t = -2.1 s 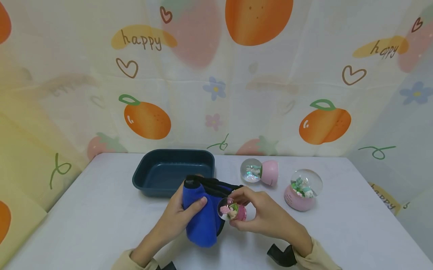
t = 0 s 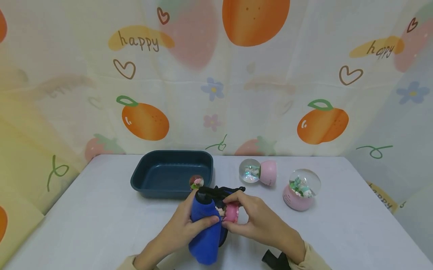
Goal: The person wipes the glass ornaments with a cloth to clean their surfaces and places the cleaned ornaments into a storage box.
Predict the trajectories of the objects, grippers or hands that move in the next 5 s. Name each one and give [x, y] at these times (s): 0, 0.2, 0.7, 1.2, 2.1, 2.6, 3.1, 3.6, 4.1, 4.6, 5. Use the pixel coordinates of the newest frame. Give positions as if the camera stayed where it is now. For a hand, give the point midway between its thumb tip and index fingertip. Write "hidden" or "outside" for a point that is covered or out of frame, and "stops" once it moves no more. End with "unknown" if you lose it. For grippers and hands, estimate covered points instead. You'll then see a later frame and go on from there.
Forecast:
blue cloth with black trim: [206, 226] [205, 224] [202, 218] [207, 223] [206, 219] [205, 226] [203, 220] [206, 218] [205, 225] stops
left hand: [212, 203] [209, 201] [201, 194] [210, 201] [209, 198] [210, 204] [200, 193] [213, 201] [210, 206] [214, 204] [213, 208]

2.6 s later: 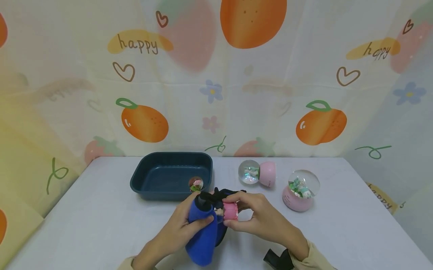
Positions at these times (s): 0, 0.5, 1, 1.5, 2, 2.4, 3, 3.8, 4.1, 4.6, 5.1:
blue cloth with black trim: [204, 227] [202, 221] [205, 219] [204, 226] [205, 224] [204, 226] [204, 225] [202, 223] [200, 223] [201, 226] [201, 217]
left hand: [210, 205] [200, 194] [212, 202] [210, 207] [213, 205] [212, 209] [212, 207] [205, 204] [207, 201] [208, 206] [203, 193]

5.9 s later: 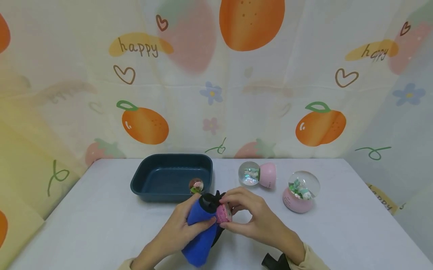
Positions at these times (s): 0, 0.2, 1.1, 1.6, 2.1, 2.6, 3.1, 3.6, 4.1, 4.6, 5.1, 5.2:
blue cloth with black trim: [202, 228] [199, 225] [200, 228] [199, 225] [200, 227] [202, 225] [203, 220] [202, 226] [201, 226] [199, 219] [202, 222] [204, 224]
left hand: [210, 208] [206, 203] [208, 207] [206, 203] [209, 208] [209, 209] [206, 209] [210, 208] [208, 207] [200, 194] [200, 196] [204, 197]

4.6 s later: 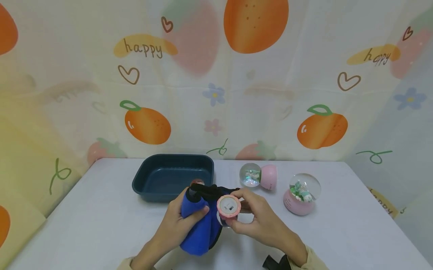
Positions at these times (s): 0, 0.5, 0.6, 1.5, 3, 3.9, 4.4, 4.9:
small snow globe with bright pink base: [228, 210] [226, 214] [227, 214] [225, 213] [226, 218] stops
left hand: [202, 195] [202, 196] [206, 198] [199, 194] [207, 198] [206, 200] [211, 208] [207, 203]
right hand: [223, 210] [219, 215] [218, 213] [221, 214] [218, 219] stops

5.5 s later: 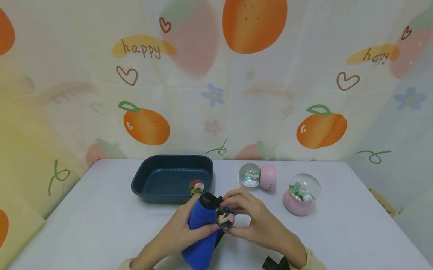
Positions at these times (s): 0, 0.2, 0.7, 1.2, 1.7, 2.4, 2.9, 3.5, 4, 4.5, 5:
blue cloth with black trim: [202, 229] [203, 230] [201, 229] [202, 230] [199, 225] [200, 230] [204, 232] [213, 248] stops
small snow globe with bright pink base: [225, 218] [227, 217] [224, 222] [226, 219] [224, 224] [224, 227] [238, 208] [233, 203] [218, 180] [209, 168] [205, 171]
left hand: [212, 211] [213, 213] [210, 208] [212, 212] [207, 203] [208, 208] [212, 215] [223, 238] stops
right hand: [219, 218] [218, 218] [220, 227] [217, 221] [222, 226] [224, 228] [236, 208] [230, 202] [214, 180] [205, 166] [200, 169]

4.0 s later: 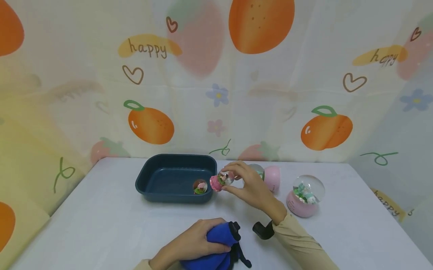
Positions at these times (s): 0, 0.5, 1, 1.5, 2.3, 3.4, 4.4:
small snow globe with bright pink base: [222, 180] [213, 168] [209, 171] [207, 173] [201, 175] stops
right hand: [218, 180] [209, 166] [204, 169] [199, 171] [213, 173] [253, 174] [256, 174]

